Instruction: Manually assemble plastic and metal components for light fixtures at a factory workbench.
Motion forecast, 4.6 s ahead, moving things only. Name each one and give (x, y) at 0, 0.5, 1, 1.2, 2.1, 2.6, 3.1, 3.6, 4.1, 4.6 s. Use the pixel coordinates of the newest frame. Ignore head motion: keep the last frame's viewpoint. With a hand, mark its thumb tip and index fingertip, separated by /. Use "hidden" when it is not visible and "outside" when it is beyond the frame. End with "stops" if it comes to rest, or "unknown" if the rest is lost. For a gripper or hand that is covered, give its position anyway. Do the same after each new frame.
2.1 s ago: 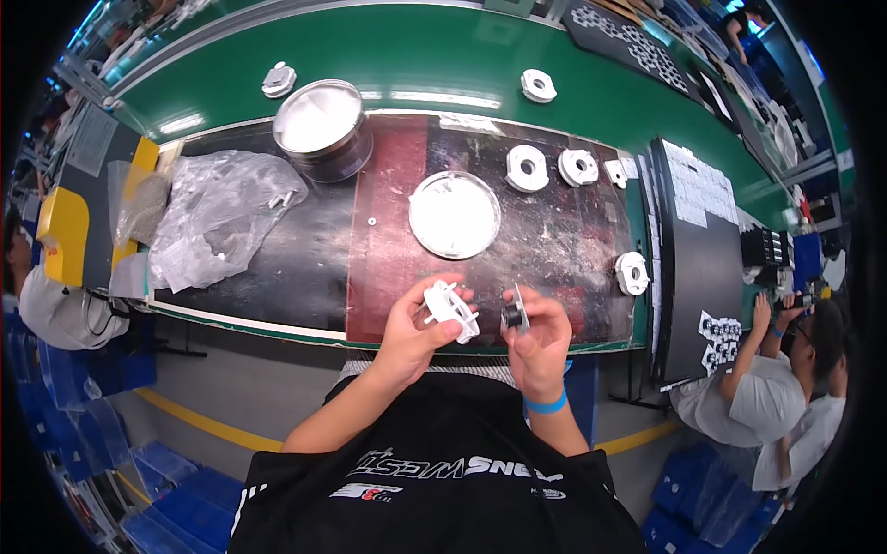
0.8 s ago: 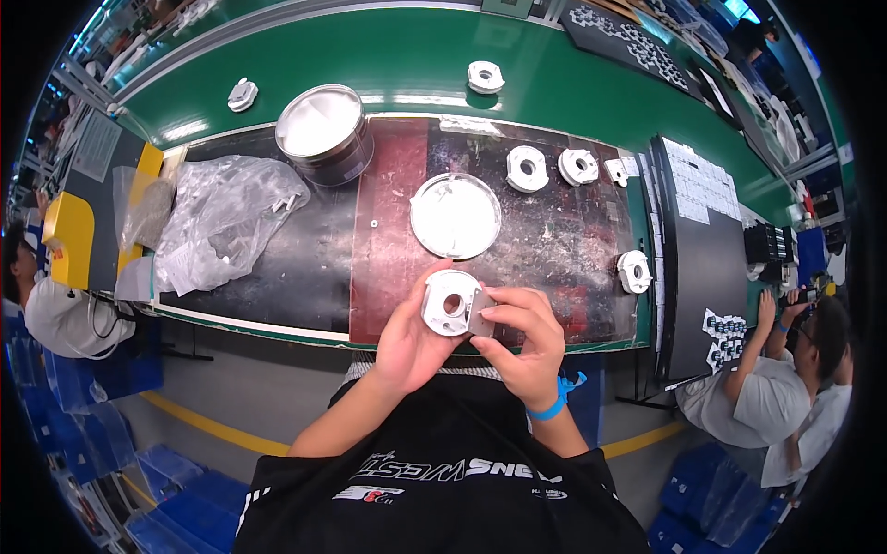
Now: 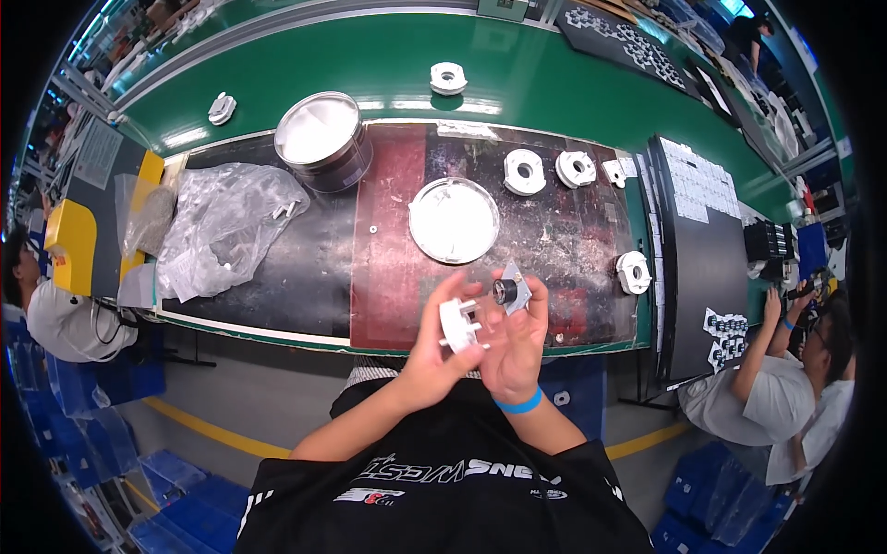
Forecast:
white round plastic housing: (457, 325) (445, 311) (448, 313) (449, 313) (437, 312) (344, 298) (351, 305) (352, 296) (361, 310) (362, 307)
square metal plate with black knob: (511, 289) (459, 314) (454, 318) (454, 318) (444, 318) (347, 303) (354, 312) (355, 303) (363, 316) (365, 314)
white round plastic housing: (448, 78) (448, 78) (448, 78) (448, 78) (448, 78) (448, 78) (325, 88) (445, 127) stops
left hand: (481, 346)/(456, 274) (421, 292)/(454, 273) (425, 294)/(454, 271) (423, 293)/(453, 274) (415, 297)/(442, 277) (356, 301)/(346, 267) (365, 314)/(349, 277) (368, 307)/(355, 269) (374, 326)/(369, 280) (379, 326)/(373, 280)
right hand: (516, 319)/(519, 283) (467, 344)/(467, 321) (468, 343)/(461, 322) (469, 339)/(461, 320) (456, 340)/(447, 321) (392, 123)/(379, 100) (355, 87)/(316, 88) (460, 141)/(452, 112) (306, 236)/(302, 232) (295, 222)/(290, 214)

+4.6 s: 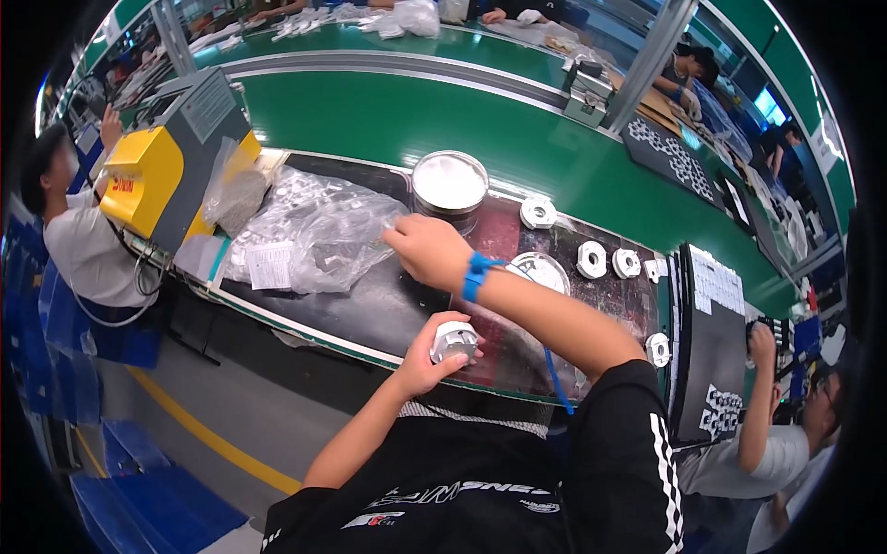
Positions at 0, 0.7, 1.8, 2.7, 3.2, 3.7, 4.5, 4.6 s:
white round plastic housing: (453, 341) (489, 341) hidden (496, 336) (504, 339) (550, 354) (554, 360) (554, 361)
square metal plate with black knob: (455, 348) (497, 347) hidden (502, 338) (515, 340) (562, 351) (566, 358) (565, 359)
white plastic pin with flat head: hidden (550, 344) (553, 297) (551, 297) (595, 299) (600, 323) (589, 324) (589, 325)
left hand: (466, 360)/(467, 320) (495, 356)/(494, 319) unknown
right hand: (405, 253)/(403, 245) (549, 357)/(554, 353) (554, 310)/(553, 305) (551, 310)/(551, 304) (580, 322)/(582, 299) (585, 338)/(584, 320) (574, 336)/(577, 324) (574, 338)/(579, 327)

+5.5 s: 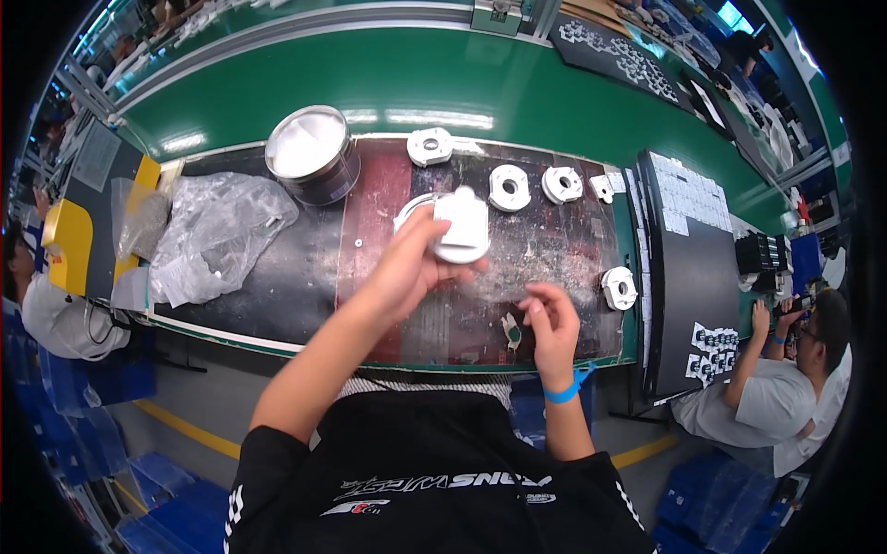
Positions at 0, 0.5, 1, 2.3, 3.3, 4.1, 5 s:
white round plastic housing: (460, 229) (473, 114) (304, 95) stops
square metal plate with black knob: (462, 224) (474, 112) hidden (303, 91) stops
white plastic pin with flat head: (464, 194) (475, 98) hidden (305, 81) stops
white round plastic housing: (619, 288) (619, 288) (619, 288) (477, 351) (434, 318) (459, 326) (461, 327)
square metal plate with black knob: hidden hidden hidden (694, 370) (486, 328) (472, 326) (464, 330)
left hand: (447, 219)/(464, 209) (498, 104)/(493, 111) (527, 125)/(532, 109) (484, 355)/(510, 325) (465, 337)/(444, 292) (443, 306)/(466, 291) (439, 311)/(464, 296)
right hand: (532, 304)/(529, 287) (520, 323)/(515, 316) (569, 316)/(576, 303) (690, 370)/(699, 370) (483, 354)/(495, 308) (482, 347)/(480, 324) (473, 351)/(465, 333)

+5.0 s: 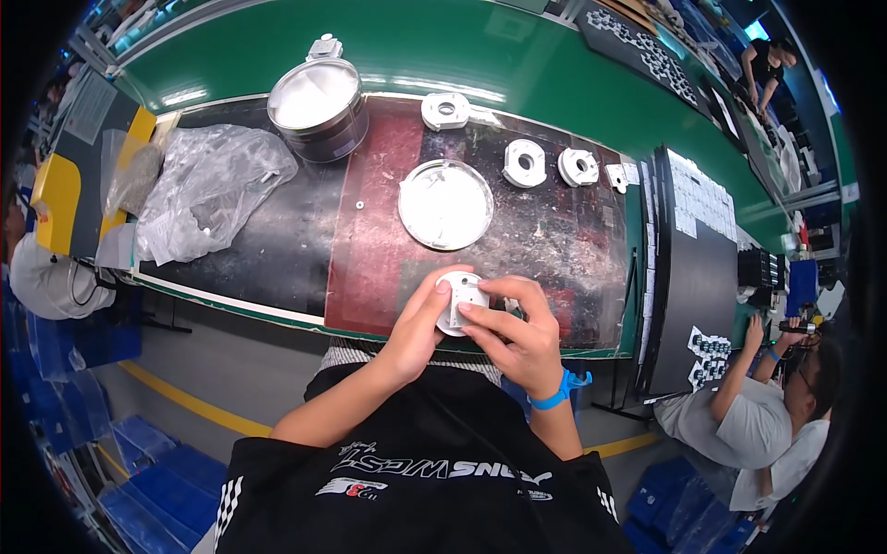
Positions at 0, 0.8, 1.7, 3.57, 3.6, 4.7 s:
white round plastic housing: (459, 302) (367, 309) (290, 334) (374, 266) stops
square metal plate with black knob: (467, 306) (362, 314) (281, 341) (367, 267) stops
white plastic pin with flat head: hidden hidden hidden (446, 230) (445, 230) (484, 235)
left hand: (441, 283)/(468, 270) (363, 314)/(365, 285) (280, 337)/(278, 312) (373, 263)/(366, 238) stops
right hand: (473, 330)/(468, 309) (400, 295)/(397, 265) (268, 194)/(254, 188) (460, 240)/(461, 230) (461, 240)/(461, 230) (490, 239)/(495, 230)

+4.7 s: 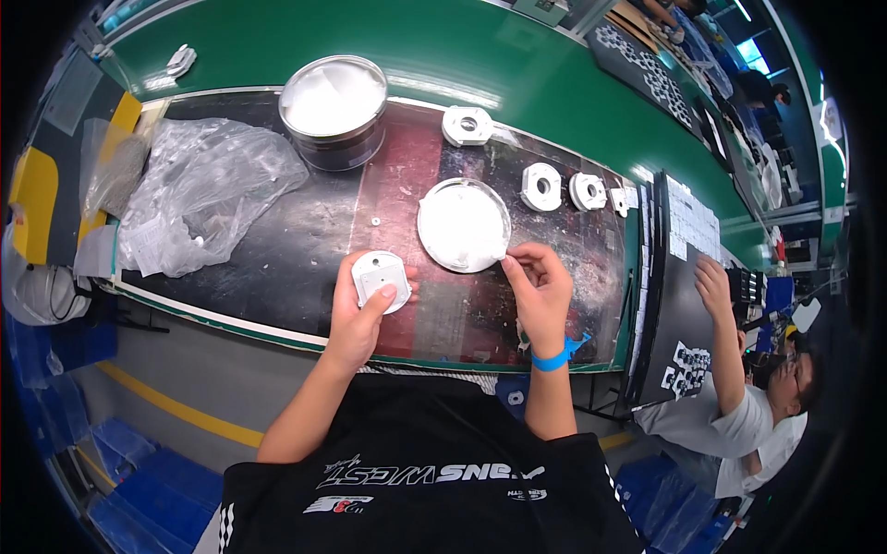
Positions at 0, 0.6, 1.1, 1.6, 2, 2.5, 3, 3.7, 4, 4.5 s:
white round plastic housing: (380, 280) (380, 281) (380, 280) (380, 281) (379, 281) (420, 304) (465, 321) (469, 326) (469, 326) (471, 334)
square metal plate with black knob: (383, 285) (383, 286) (383, 286) (381, 287) (381, 287) (424, 309) (470, 327) (474, 333) (474, 332) (476, 340)
white plastic pin with flat head: (500, 256) (505, 253) (506, 249) (513, 247) (517, 246) (525, 281) (504, 291) (500, 293) (499, 292) (495, 318)
left hand: (393, 285)/(383, 255) (391, 284)/(383, 254) (391, 285)/(382, 254) (391, 285)/(382, 254) (391, 284)/(382, 253) (423, 305)/(429, 277) (476, 326)/(474, 294) (481, 330)/(477, 300) (481, 329)/(477, 300) (481, 337)/(482, 307)
right hand: (506, 261)/(511, 252) (512, 260)/(519, 253) (514, 259)/(521, 251) (520, 259)/(526, 252) (521, 255)/(526, 244) (529, 281)/(532, 264) (508, 290)/(512, 276) (506, 289)/(506, 280) (503, 292)/(504, 282) (507, 315)/(502, 308)

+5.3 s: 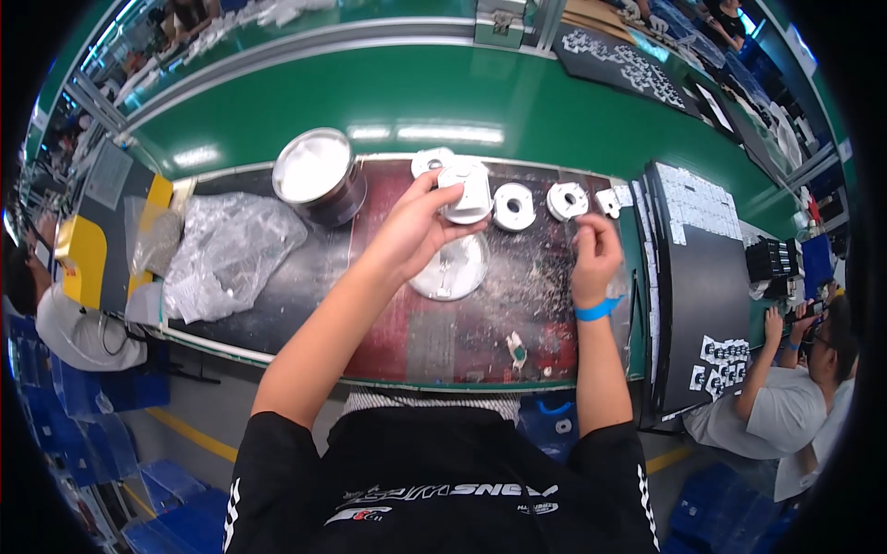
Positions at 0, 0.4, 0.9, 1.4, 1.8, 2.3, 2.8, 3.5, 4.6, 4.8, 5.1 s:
white round plastic housing: (464, 191) (500, 129) (461, 115) stops
square metal plate with black knob: (467, 190) (505, 126) (464, 110) stops
white plastic pin with flat head: (466, 168) (507, 113) (464, 99) stops
white round plastic housing: (513, 206) (513, 206) (513, 206) (484, 208) (435, 299) (520, 390) (508, 362) (484, 394) (411, 329) (429, 330) (422, 339)
square metal plate with black knob: (699, 378) (699, 378) (699, 378) (699, 378) (699, 378) (699, 378) (699, 378) (528, 428) (494, 372) (519, 327) (498, 329)
left hand: (457, 186)/(462, 171) (505, 121)/(494, 129) (523, 173)/(514, 134) (468, 175)/(509, 191) (405, 262)/(464, 277) (504, 409)/(515, 353) (493, 339)/(516, 324) (503, 422)/(489, 351) (413, 329)/(420, 300) (429, 323)/(438, 307) (416, 331)/(433, 309)
right hand: (583, 227)/(577, 221) (561, 238)/(555, 232) (558, 232)/(553, 227) (561, 234)/(556, 230) (561, 244)/(554, 239) (525, 395)/(534, 359) (693, 380)/(707, 381) (526, 436)/(542, 418) (491, 390)/(510, 339) (530, 338)/(527, 301) (506, 343)/(509, 305)

